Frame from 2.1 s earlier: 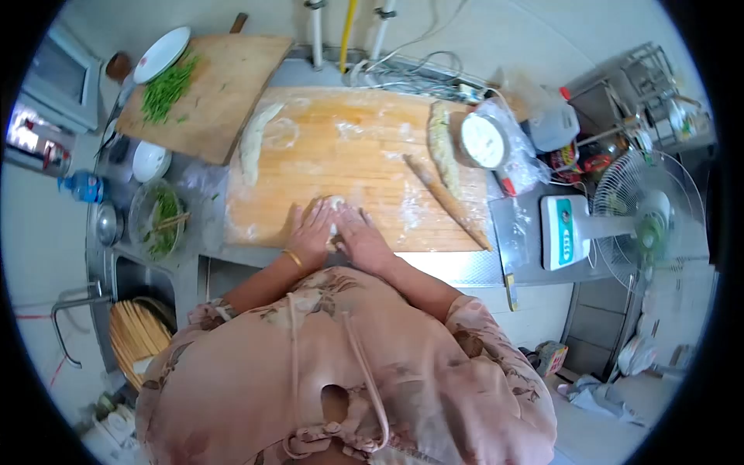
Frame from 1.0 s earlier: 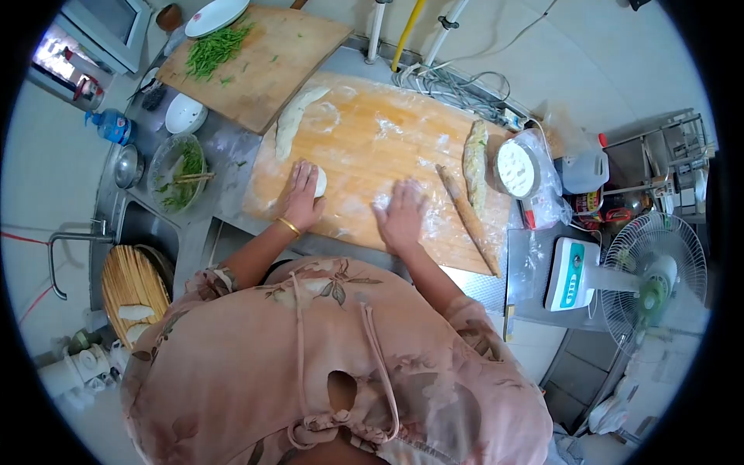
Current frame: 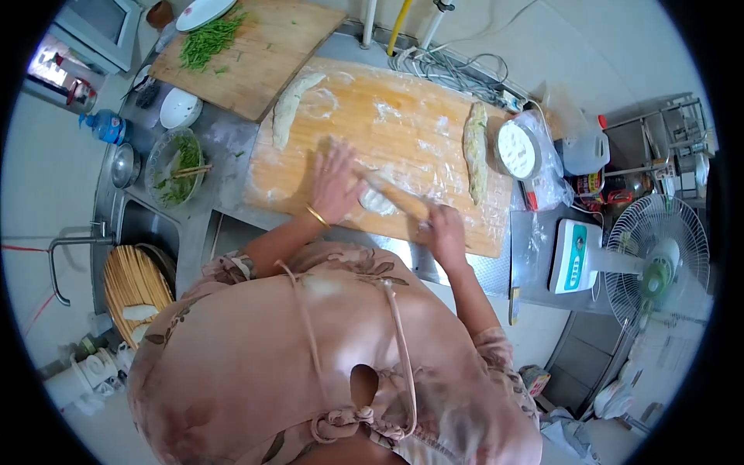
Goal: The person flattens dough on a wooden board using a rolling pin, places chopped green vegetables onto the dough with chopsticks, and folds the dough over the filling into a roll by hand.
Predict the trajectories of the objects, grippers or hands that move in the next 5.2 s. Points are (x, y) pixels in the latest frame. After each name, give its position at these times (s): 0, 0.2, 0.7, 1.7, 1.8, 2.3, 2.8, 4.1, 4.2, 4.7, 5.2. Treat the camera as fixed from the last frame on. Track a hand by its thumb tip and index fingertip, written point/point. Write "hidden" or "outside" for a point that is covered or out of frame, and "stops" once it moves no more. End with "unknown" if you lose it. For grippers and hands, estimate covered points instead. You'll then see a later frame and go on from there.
round white dough piece: (377, 198) (377, 191) (377, 191) (408, 195) (407, 203) (393, 191) (391, 192) (390, 181) (385, 188) (374, 193) (377, 183)
wooden rolling pin: (398, 195) (387, 198) (377, 208) (447, 183) (442, 188) (412, 174) (405, 178) (448, 177) (447, 182) (394, 184) (386, 199)
left hand: (366, 187)/(355, 153) (350, 176)/(344, 148) (345, 195)/(342, 170) (410, 211)/(416, 180) (402, 217)/(413, 188) (385, 149)/(378, 123) (377, 149)/(368, 123) (410, 207)/(407, 170) (393, 220)/(403, 185) (371, 158)/(363, 130) (354, 184)/(349, 155)
right hand: (427, 225)/(430, 204) (406, 216)/(412, 189) (401, 232)/(416, 200) (458, 221)/(465, 209) (450, 226)/(460, 211) (442, 175)/(461, 150) (437, 171)/(461, 148) (444, 227)/(460, 209) (445, 229)/(460, 211) (426, 196)/(438, 169) (412, 219)/(426, 187)

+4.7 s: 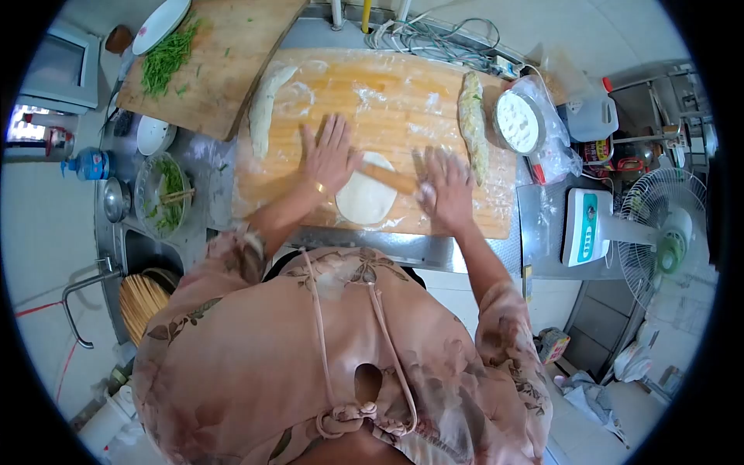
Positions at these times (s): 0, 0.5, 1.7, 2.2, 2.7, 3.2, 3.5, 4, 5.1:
round white dough piece: (366, 191) (368, 180) (354, 155) (358, 190) (363, 188) (374, 186) (371, 175) (372, 174) (364, 192)
wooden rolling pin: (387, 178) (380, 196) (450, 174) (368, 199) (390, 195) (422, 176) (366, 195) (366, 201) (383, 210)
left hand: (358, 153)/(346, 122) (344, 184)/(334, 153) (342, 137)/(337, 128) (338, 183)/(327, 151) (369, 170)/(375, 138) (420, 132)/(415, 100) (339, 170)/(335, 140) (336, 188)/(341, 156) (358, 191)/(354, 152)
right hand: (423, 186)/(433, 156) (411, 214)/(422, 178) (449, 222)/(459, 208) (404, 233)/(409, 210) (408, 239)/(426, 212) (433, 233)/(447, 208) (405, 213)/(406, 184) (399, 240)/(414, 203) (412, 264)/(424, 238)

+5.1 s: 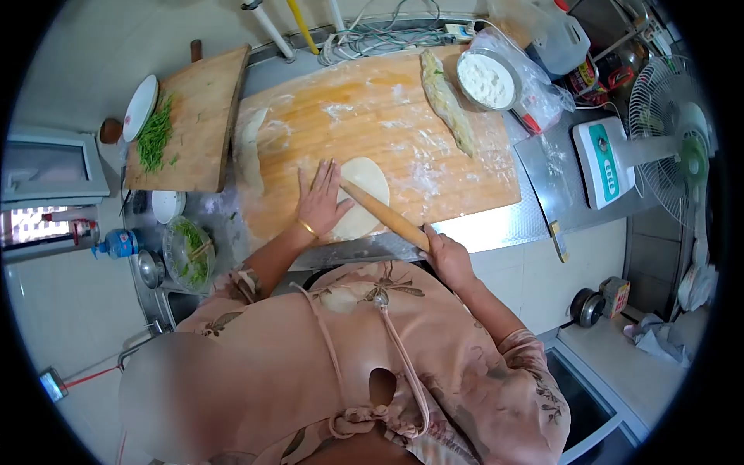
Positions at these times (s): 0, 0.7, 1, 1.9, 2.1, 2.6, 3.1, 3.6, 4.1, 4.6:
round white dough piece: (358, 200) (358, 196) (365, 192) (369, 191) (367, 194) (367, 194) (357, 177) (348, 193) (350, 198) (350, 186)
wooden rolling pin: (380, 212) (380, 207) (412, 173) (392, 185) (388, 185) (419, 169) (425, 159) (369, 213) (397, 204) (440, 178)
left hand: (352, 201)/(336, 167) (356, 175)/(349, 144) (390, 129)/(378, 100) (368, 208)/(355, 174) (362, 210)/(346, 176) (396, 139)/(386, 111) (347, 149)/(341, 141) (325, 201)/(306, 178) (387, 155)/(386, 121) (358, 134)/(348, 125)
right hand: (426, 256)/(429, 227) (421, 243)/(426, 217) (456, 204)/(464, 189) (429, 227)/(440, 214) (426, 222)/(438, 213) (450, 203)/(463, 192) (448, 215)/(457, 212) (411, 247)/(419, 229) (436, 254)/(439, 245) (452, 232)/(464, 223)

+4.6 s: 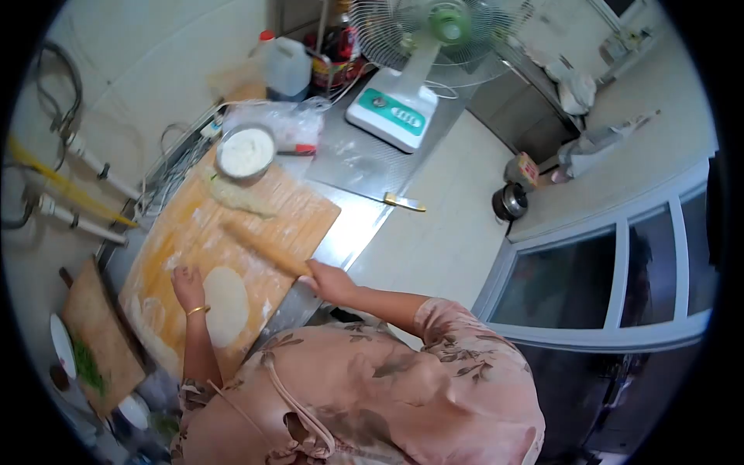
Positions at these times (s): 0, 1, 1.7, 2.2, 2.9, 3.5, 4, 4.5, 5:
round white dough piece: (224, 306) (233, 321) (226, 309) (220, 331) (224, 327) (226, 326) (223, 333) (219, 334) (227, 328)
wooden rolling pin: (269, 250) (258, 289) (255, 231) (260, 227) stops
left hand: (199, 266)/(189, 264) (219, 289)/(193, 276) (204, 294)/(194, 292) (214, 357)/(198, 353) (226, 329)/(205, 315) (233, 344)/(204, 333) (223, 355)/(197, 351) (223, 353)/(201, 351) (219, 335)/(196, 327)
right hand: (304, 279)/(309, 265) (298, 294)/(292, 276) (291, 242)/(293, 228) (230, 335)/(213, 322) (228, 329)/(207, 307) (251, 331)/(227, 307) (233, 337)/(210, 315) (230, 332)/(208, 306) (209, 332)/(187, 320)

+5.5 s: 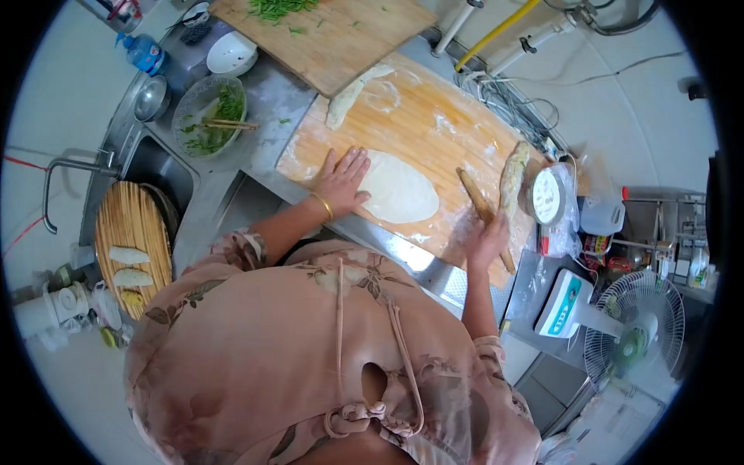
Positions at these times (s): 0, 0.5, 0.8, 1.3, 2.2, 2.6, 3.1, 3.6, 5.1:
round white dough piece: (393, 187) (400, 194) (395, 191) (390, 176) (392, 175) (391, 172) (389, 173) (384, 179) (411, 199)
wooden rolling pin: (486, 216) (417, 200) (426, 176) (397, 177) (403, 187) (389, 213) (493, 216) stops
pair of wooden chopsticks: (231, 124) (231, 124) (231, 124) (231, 124) (231, 124) (231, 124) (231, 124) (231, 124) (199, 117)
chopped green vegetable filling: (217, 123) (217, 123) (217, 123) (217, 123) (217, 123) (217, 123) (217, 123) (217, 123) (205, 134)
left hand: (366, 195)/(366, 162) (387, 179)/(390, 148) (408, 149)/(408, 121) (375, 158)/(380, 131) (394, 151)/(399, 123) (359, 174)/(365, 146) (388, 202)/(393, 172) (396, 211)/(398, 177) (207, 173)/(209, 156)
right hand: (480, 223)/(500, 209) (435, 227)/(448, 201) (454, 191)/(478, 169) (436, 209)/(441, 187) (435, 235)/(443, 216) (422, 258)/(432, 239) (468, 243)/(482, 232) (427, 182)/(428, 177) (205, 113)/(208, 109)

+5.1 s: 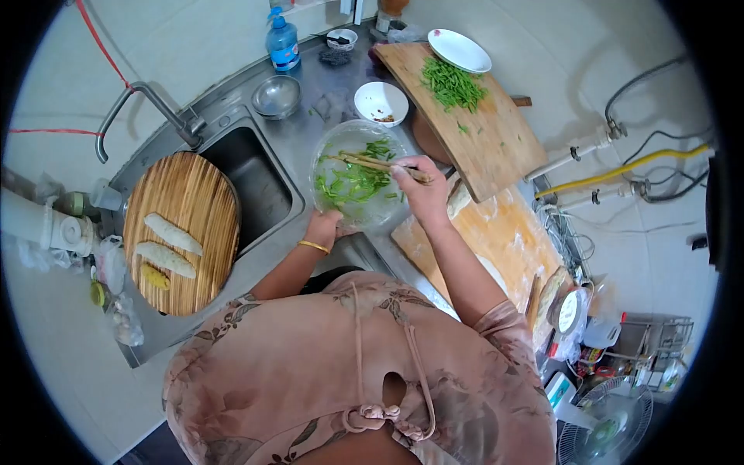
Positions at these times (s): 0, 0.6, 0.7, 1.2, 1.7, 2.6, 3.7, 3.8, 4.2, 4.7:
clear glass bowl: (360, 174) (465, 246) (480, 258) (501, 265) (500, 256) (501, 253) (505, 272) (504, 269) (511, 266) (511, 257)
pair of wooden chopsticks: (384, 166) (512, 278) (514, 290) (539, 317) (564, 303) (530, 293) (510, 317) (516, 314) (521, 299) (516, 300)
chopped green vegetable filling: (360, 178) (468, 250) (479, 261) (503, 261) (499, 258) (501, 274) (492, 292) (493, 294) (500, 298) (500, 298)
left hand: (342, 212)/(342, 195) (429, 278)/(437, 257) (442, 286)/(451, 267) (463, 291)/(470, 264) (457, 276)/(460, 243) (463, 271)/(467, 238) (464, 277)/(477, 244) (462, 275)/(475, 242) (469, 276)/(478, 240) (468, 272)/(478, 237)
right hand: (395, 169)/(397, 165) (520, 284)/(516, 279) (519, 292)/(514, 286) (544, 312)/(537, 306) (571, 304)/(562, 294) (545, 296)/(535, 291) (525, 328)/(518, 322) (532, 327)/(525, 321) (535, 306)/(532, 301) (534, 304)/(527, 297)

